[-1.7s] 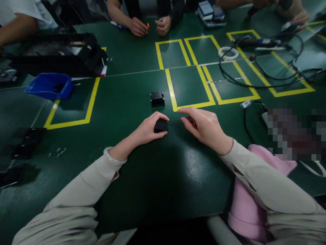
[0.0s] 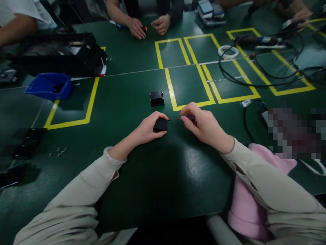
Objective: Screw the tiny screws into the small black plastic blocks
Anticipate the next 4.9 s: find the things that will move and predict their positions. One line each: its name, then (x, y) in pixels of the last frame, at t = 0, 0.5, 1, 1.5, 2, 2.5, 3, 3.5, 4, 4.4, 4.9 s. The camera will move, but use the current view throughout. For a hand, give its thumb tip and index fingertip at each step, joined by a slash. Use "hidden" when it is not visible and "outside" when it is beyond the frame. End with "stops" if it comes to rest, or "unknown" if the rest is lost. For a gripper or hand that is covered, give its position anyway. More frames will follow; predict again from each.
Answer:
right hand: (182, 118)/(181, 118) (181, 118)/(183, 118) (183, 117)/(181, 115) (182, 117)/(182, 117) (183, 116)/(182, 115) (184, 116)/(181, 112) (182, 117)/(181, 116) (184, 116)/(179, 108) (183, 116)/(180, 113) (183, 116)/(180, 114) (184, 117)/(179, 111)

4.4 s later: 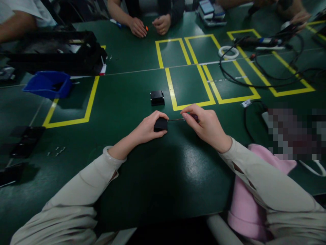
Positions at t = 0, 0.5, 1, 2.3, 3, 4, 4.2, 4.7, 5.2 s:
left hand: (166, 131)/(167, 121) (166, 131)/(167, 121) (166, 131)/(167, 121) (166, 131)/(167, 120) (166, 132)/(166, 105) (167, 131)/(166, 123) stops

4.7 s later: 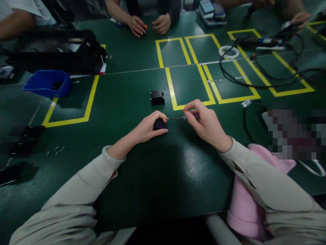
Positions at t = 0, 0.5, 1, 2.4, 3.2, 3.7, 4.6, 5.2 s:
left hand: (168, 131)/(165, 123) (167, 131)/(165, 123) (167, 132)/(167, 117) (167, 131)/(167, 120) stops

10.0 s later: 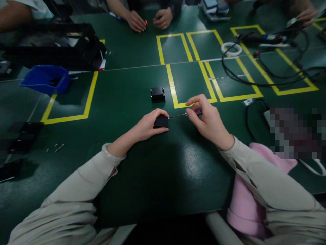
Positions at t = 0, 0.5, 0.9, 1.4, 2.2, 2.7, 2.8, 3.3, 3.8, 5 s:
small purple-handled screwdriver: (188, 114) (188, 114) (188, 114) (188, 115) (185, 115) (186, 116) (186, 116) (187, 116) (186, 116) (172, 107)
small black plastic block: (161, 122) (161, 122) (161, 122) (161, 121) (159, 125) hidden hidden hidden hidden (153, 123)
left hand: (168, 129)/(167, 118) (167, 129)/(167, 118) (168, 130)/(167, 118) (167, 129)/(167, 118) (165, 119)/(164, 112) (165, 117)/(164, 116) (165, 117)/(165, 116) (165, 117)/(165, 116) (165, 119)/(164, 117) (161, 129)/(163, 119)
right hand: (187, 111)/(187, 108) (187, 112)/(188, 106) (187, 112)/(187, 106) (187, 114)/(187, 106) (186, 116)/(185, 109) (186, 117)/(185, 109) (186, 117)/(185, 109) (186, 116)/(185, 109) (185, 117)/(187, 116) (169, 102)/(172, 102)

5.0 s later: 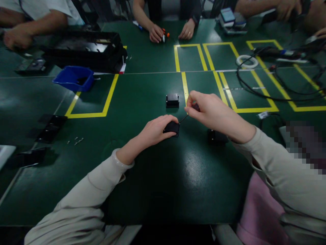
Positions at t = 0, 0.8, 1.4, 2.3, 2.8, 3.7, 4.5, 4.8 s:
small purple-handled screwdriver: (190, 114) (188, 114) (189, 113) (189, 115) (194, 112) (205, 97) (208, 103) (206, 108)
left hand: (174, 133)/(177, 124) (173, 134)/(178, 125) (173, 134)/(177, 124) (180, 127)/(178, 121) (181, 122)/(179, 120) (97, 128)/(95, 129) (137, 123)/(138, 117) (171, 131)/(177, 121)
right hand: (186, 109)/(190, 110) (185, 106)/(186, 106) (187, 106)/(186, 104) (187, 108)/(185, 107) (191, 112)/(186, 107) (204, 92)/(201, 93) (208, 104)/(208, 102) (204, 110)/(204, 108)

